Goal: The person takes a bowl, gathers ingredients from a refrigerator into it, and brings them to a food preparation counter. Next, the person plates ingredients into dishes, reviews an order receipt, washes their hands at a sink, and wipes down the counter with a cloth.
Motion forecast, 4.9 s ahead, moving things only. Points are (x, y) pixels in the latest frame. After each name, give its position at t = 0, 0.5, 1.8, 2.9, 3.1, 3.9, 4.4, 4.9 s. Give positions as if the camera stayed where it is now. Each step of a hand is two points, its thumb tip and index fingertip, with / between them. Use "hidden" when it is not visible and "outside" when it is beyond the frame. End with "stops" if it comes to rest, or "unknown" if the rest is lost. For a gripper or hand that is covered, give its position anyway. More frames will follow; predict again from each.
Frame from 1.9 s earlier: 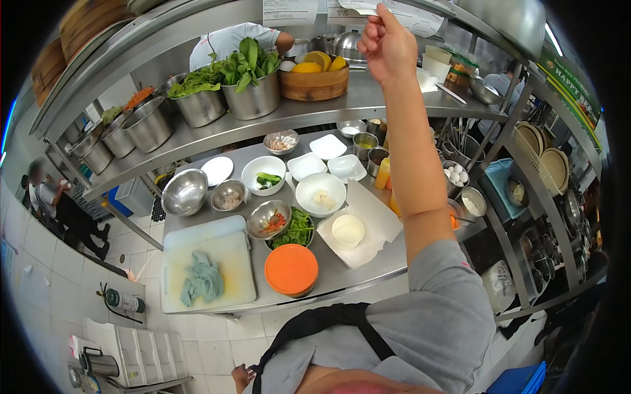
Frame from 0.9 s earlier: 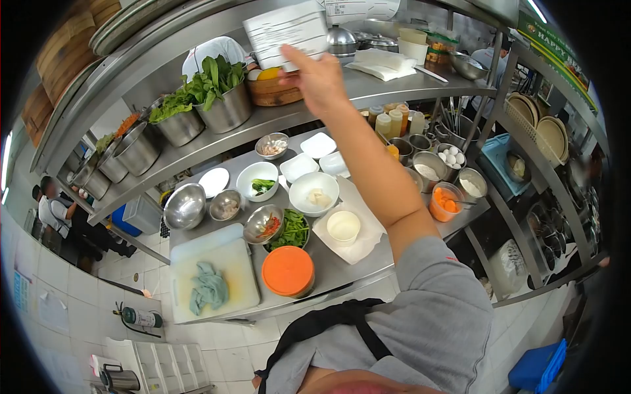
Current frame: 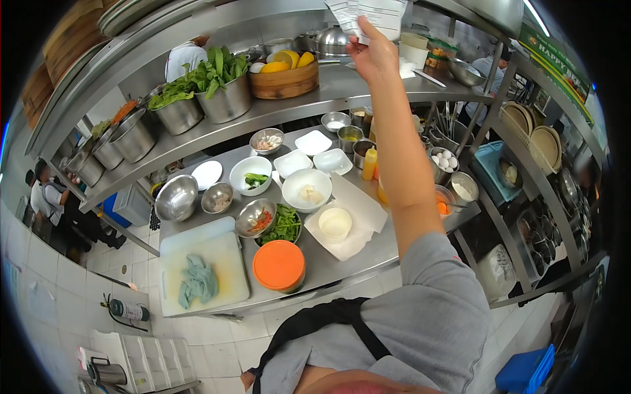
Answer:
white paper order receipts: (367, 18) (382, 48) (226, 393) (210, 388) (170, 348) hidden hidden hidden
left hand: (259, 366)/(255, 365) (245, 361)/(248, 360) outside (212, 381)/(213, 382) (176, 349)/(177, 352) (194, 321)/(197, 322) (224, 328)/(219, 332) (270, 352)/(266, 350)
right hand: (362, 17)/(361, 18) (379, 57)/(379, 51) (233, 391)/(226, 392) (206, 363)/(193, 351) (212, 334)/(211, 325) (283, 388)/(289, 387) outside (380, 386)/(381, 385)

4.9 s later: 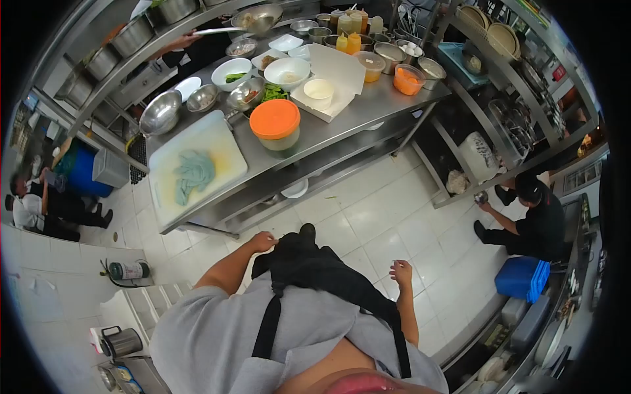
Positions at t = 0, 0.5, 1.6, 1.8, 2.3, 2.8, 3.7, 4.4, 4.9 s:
left hand: (277, 239)/(272, 240) (285, 226)/(279, 233) (257, 168)/(250, 171) (257, 158)/(251, 159) (261, 161)/(248, 161) (262, 162)/(249, 162) (261, 153)/(248, 155) (264, 157)/(250, 151) (261, 152)/(247, 154)
right hand: (395, 259)/(394, 259) (427, 187)/(425, 185) (375, 88)/(373, 82) (373, 93)/(371, 85) stops

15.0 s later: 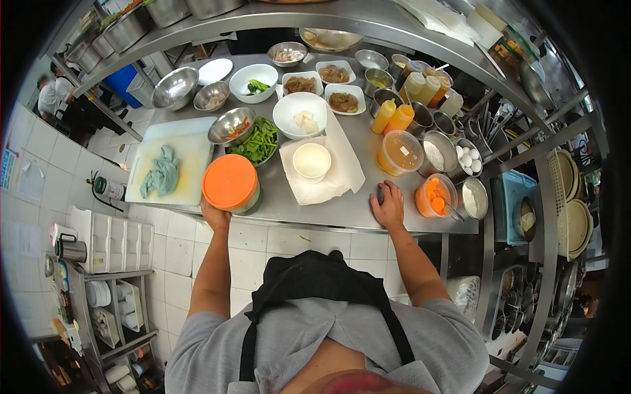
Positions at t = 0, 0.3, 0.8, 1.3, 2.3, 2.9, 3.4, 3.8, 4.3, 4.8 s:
left hand: (223, 197)/(213, 188) (223, 193)/(213, 186) (225, 194)/(212, 186) (218, 193)/(210, 187) (210, 191)/(209, 186) (208, 191)/(209, 186) (217, 192)/(209, 186) (208, 191)/(208, 187) (209, 191)/(209, 187) (215, 192)/(209, 187)

